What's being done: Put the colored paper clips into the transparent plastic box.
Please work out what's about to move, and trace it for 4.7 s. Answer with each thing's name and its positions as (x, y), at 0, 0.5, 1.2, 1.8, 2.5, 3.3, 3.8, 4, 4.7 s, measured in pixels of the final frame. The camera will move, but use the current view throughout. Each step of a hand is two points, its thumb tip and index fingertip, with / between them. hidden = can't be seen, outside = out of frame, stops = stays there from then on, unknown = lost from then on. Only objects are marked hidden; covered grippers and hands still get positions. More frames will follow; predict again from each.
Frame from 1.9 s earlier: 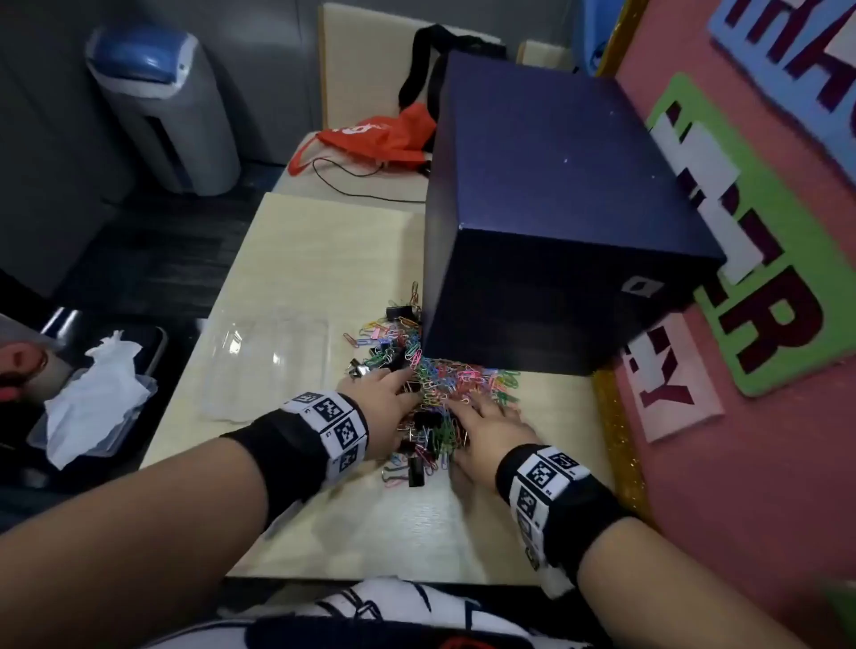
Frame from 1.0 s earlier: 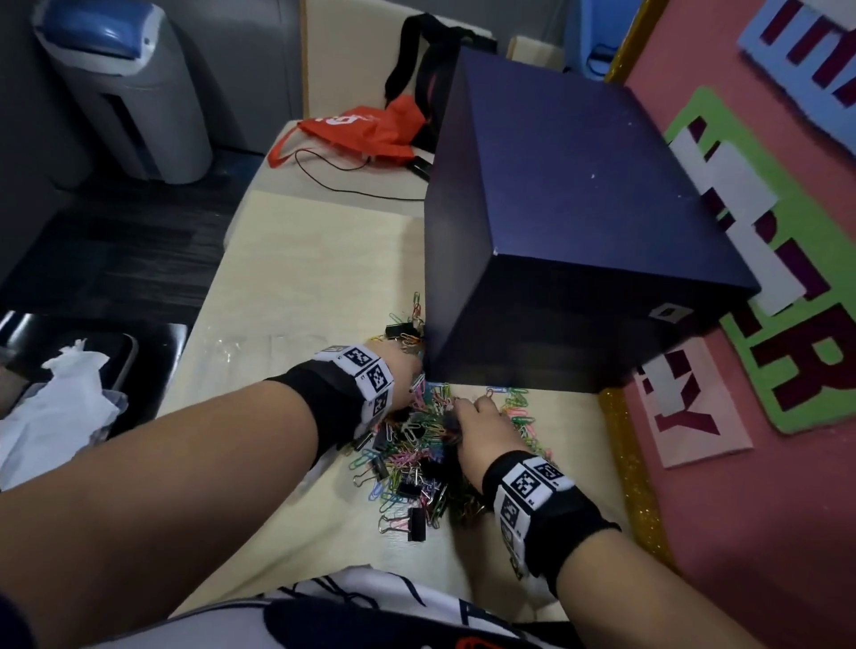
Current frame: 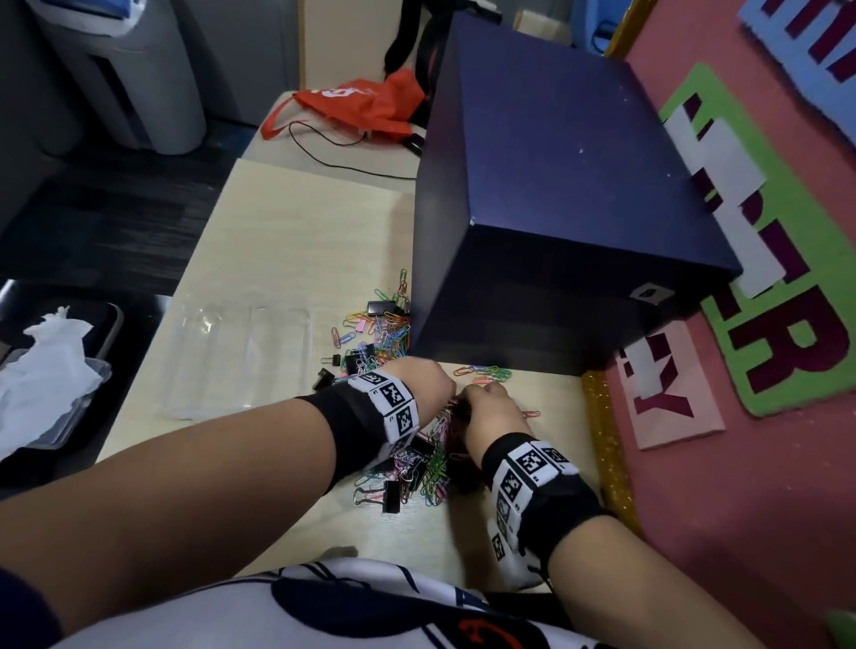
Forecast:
transparent plastic box: (237, 359) (232, 367) (227, 375) (218, 371) (255, 397) (260, 371) (242, 356) stops
bunch of colored paper clips: (435, 442) (385, 411) (385, 411) (385, 411) (385, 411) (385, 411) (385, 411) (450, 416) (413, 420)
left hand: (422, 391)/(430, 392) (346, 310)/(343, 301) (217, 338)/(265, 330) (219, 335)/(208, 341) (266, 371)/(238, 378) (287, 316)/(272, 306) (411, 403)/(441, 389) (406, 406)/(433, 386) (423, 374)/(412, 364)
right hand: (474, 421)/(460, 402) (447, 391)/(451, 372) (443, 392)/(449, 372) (441, 383)/(449, 369) (284, 356)/(308, 334) (443, 401)/(431, 390) (516, 427)/(523, 414) (445, 426)/(477, 395) (467, 399)/(466, 385)

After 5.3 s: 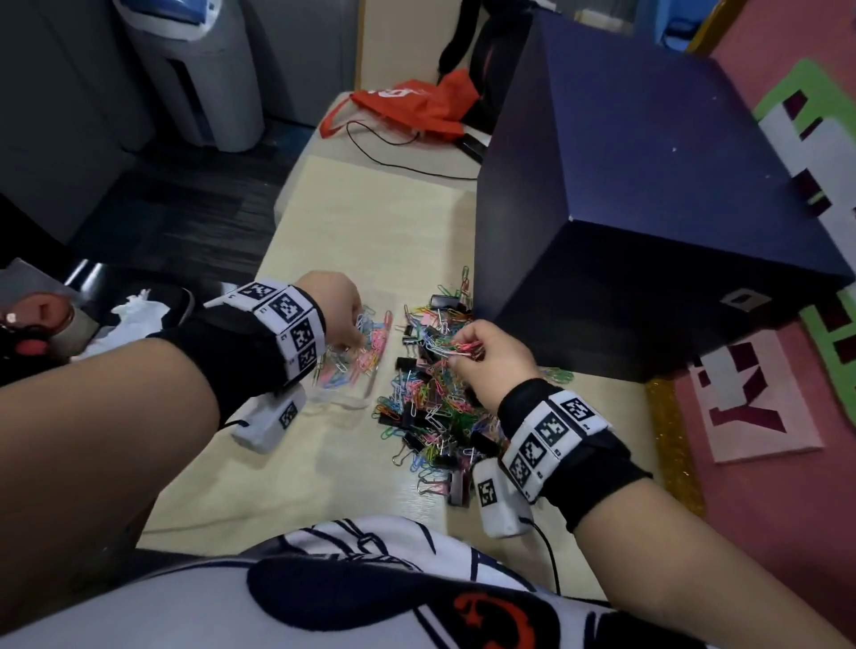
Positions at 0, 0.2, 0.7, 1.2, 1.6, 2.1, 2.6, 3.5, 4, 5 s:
bunch of colored paper clips: (455, 348) (406, 325) (364, 344) stops
left hand: (363, 338)/(340, 335) (354, 342)/(346, 342) (355, 323)/(358, 328) (467, 402)/(487, 397) (445, 392)/(459, 386) (478, 406)/(497, 389) (486, 394)/(483, 391) (387, 320)/(380, 320) (344, 347)/(343, 342) (462, 436)/(486, 416)
right hand: (450, 355)/(454, 346) (400, 333)/(406, 322) (448, 328)/(434, 320) (565, 436)/(582, 425) (529, 447)/(540, 426) (502, 448)/(516, 379) (561, 387)/(557, 382) (495, 387)/(489, 373) (368, 324)/(377, 305) (536, 470)/(545, 452)

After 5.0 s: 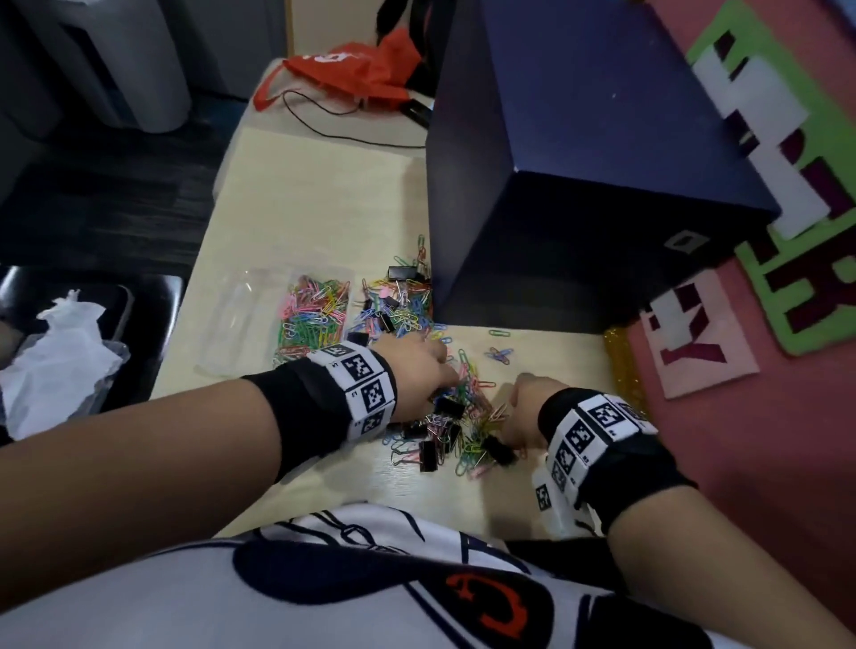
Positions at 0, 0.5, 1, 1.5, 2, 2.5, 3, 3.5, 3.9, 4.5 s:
black binder clip: (449, 407) (455, 412) (448, 367) (467, 354) (548, 366) (581, 366) stops
black binder clip: (499, 451) (499, 451) (499, 451) (499, 451) (499, 451) (477, 429) (553, 346) stops
left hand: (432, 403)/(454, 381) (442, 401)/(480, 397) (449, 376)/(454, 350) (475, 367)/(483, 334) (452, 414)/(464, 397) (451, 406)/(456, 398) (463, 347)/(480, 330) (439, 394)/(456, 366) (448, 372)/(458, 369) (446, 321)/(446, 304)
right hand: (506, 427)/(513, 409) (512, 460)/(526, 407) (476, 451)/(490, 422) (471, 368)/(476, 351) (537, 365)/(556, 349) (464, 440)/(484, 422) (521, 379)/(542, 368) (482, 425)/(503, 414) (457, 421)/(468, 368) (476, 371)/(475, 360)

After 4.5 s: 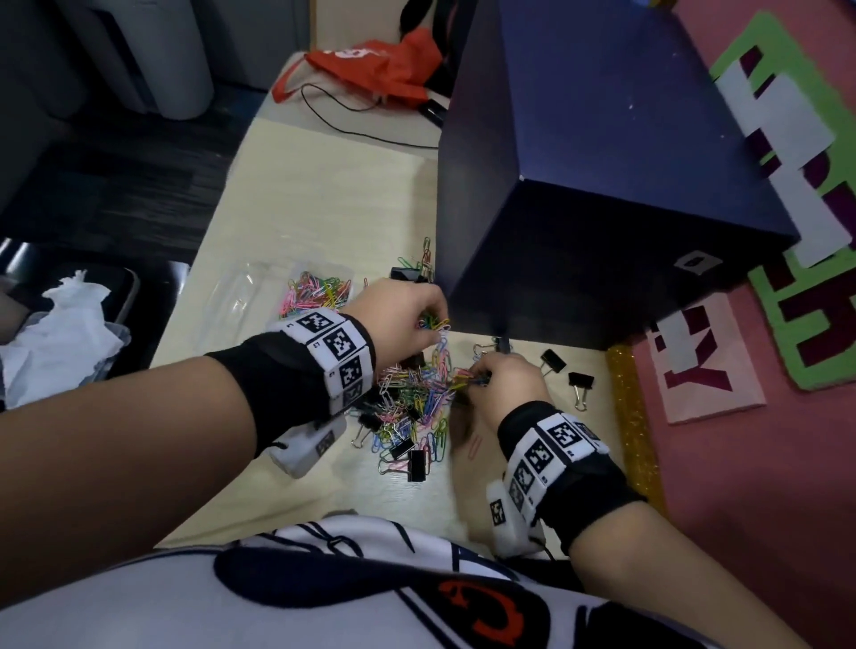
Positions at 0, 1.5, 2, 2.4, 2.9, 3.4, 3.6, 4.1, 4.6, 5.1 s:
black binder clip: (502, 345) (502, 345) (502, 345) (502, 345) (502, 345) (502, 349) (492, 364) (547, 369) stops
black binder clip: hidden hidden hidden hidden (442, 346) (460, 358) (452, 355) (514, 357) (455, 378) (455, 378)
black binder clip with pink handles: (416, 464) (416, 464) (416, 464) (416, 464) (416, 464) (416, 464) (416, 464) (416, 464) (416, 464) (448, 437)
left hand: (443, 328)/(445, 311) (355, 295)/(371, 297) (404, 362)/(427, 349) (390, 355)/(412, 335) (431, 350)/(425, 329) (445, 358)/(443, 341) (443, 354)/(441, 337) (487, 350)/(488, 318) (416, 387)/(432, 383) (399, 444)/(401, 430)
right hand: (471, 380)/(471, 369) (440, 348)/(429, 349) (466, 390)/(459, 353) (453, 370)/(449, 359) (484, 381)/(484, 364) (505, 369)/(499, 339) (500, 376)/(495, 355) (542, 370)/(546, 354) (430, 427)/(437, 413) (442, 442)/(442, 437)

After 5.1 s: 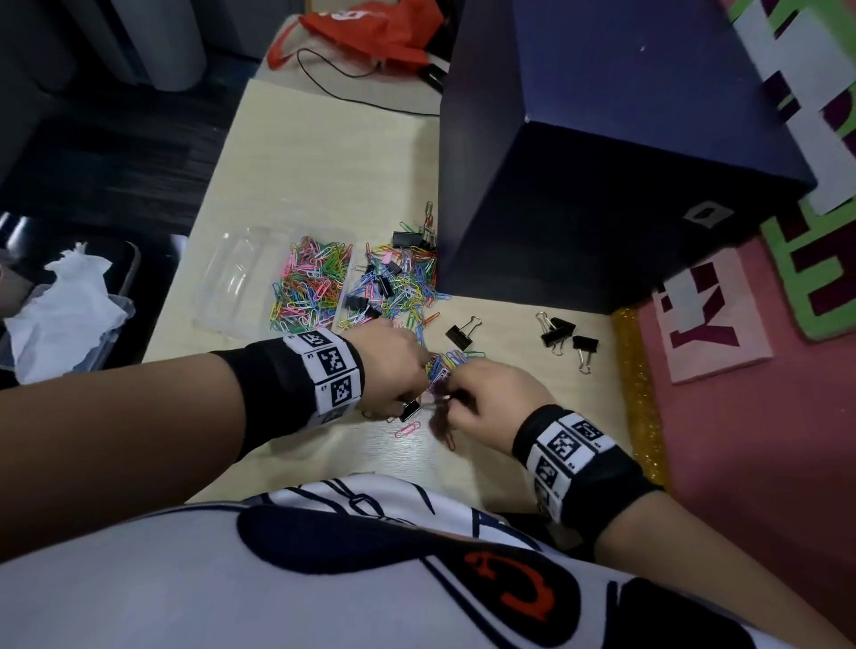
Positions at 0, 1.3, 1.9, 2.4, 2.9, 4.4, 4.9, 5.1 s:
black binder clip: hidden hidden hidden hidden hidden (485, 326) (540, 361) (540, 361)
left hand: (404, 404)/(406, 392) (450, 326)/(453, 318) (406, 395)/(425, 348) (436, 346)/(428, 338) (341, 271)/(331, 258) (373, 401)/(401, 379) (386, 391)/(394, 370) (379, 379)/(409, 361)
right hand: (446, 401)/(446, 398) (474, 342)/(474, 341) (429, 422)/(463, 354) (468, 365)/(469, 352) (413, 318)/(410, 305) (479, 331)/(479, 311) (502, 372)/(484, 337) (471, 372)/(450, 342)

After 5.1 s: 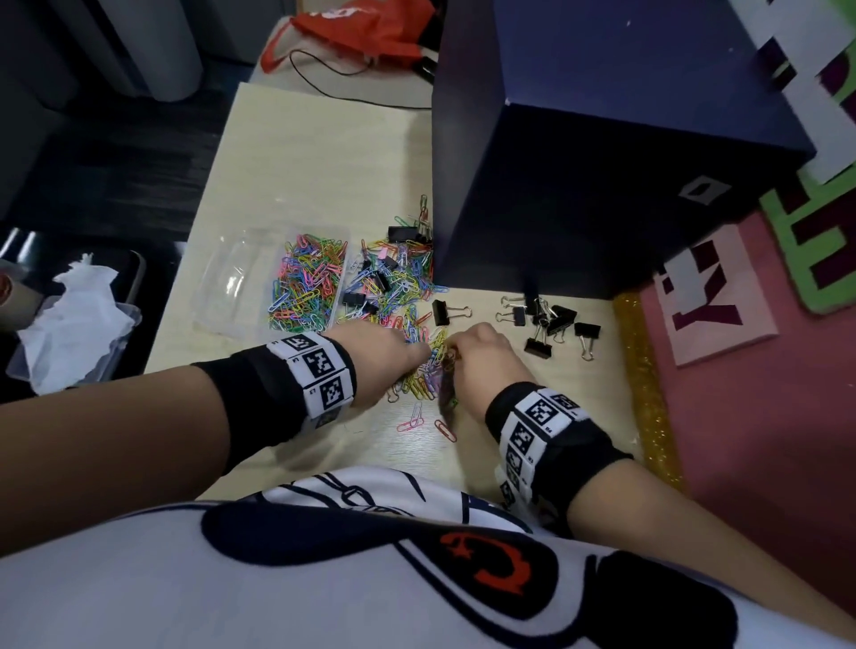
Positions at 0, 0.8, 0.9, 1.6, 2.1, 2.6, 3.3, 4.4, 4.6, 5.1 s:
black binder clip: (441, 313) (476, 313) (499, 292) hidden hidden hidden hidden hidden hidden hidden
black binder clip: hidden hidden hidden hidden (402, 323) (427, 367) (437, 365) (501, 326) (501, 326) hidden
left hand: (378, 374)/(407, 355) (439, 306)/(471, 280) (420, 312)/(440, 303) (357, 378)/(374, 357) (392, 341)/(424, 287) (381, 352)/(397, 334) (385, 350)/(402, 331) (403, 352)/(403, 340) (405, 317)/(399, 303) (302, 282)/(299, 271)
right hand: (470, 364)/(449, 335) (518, 332)/(520, 298) (511, 328)/(516, 303) (443, 351)/(417, 308) (417, 341)/(412, 307) (448, 341)/(451, 335) (447, 373)/(430, 358) (448, 372)/(438, 352) (457, 352)/(443, 336) (366, 291)/(357, 279)

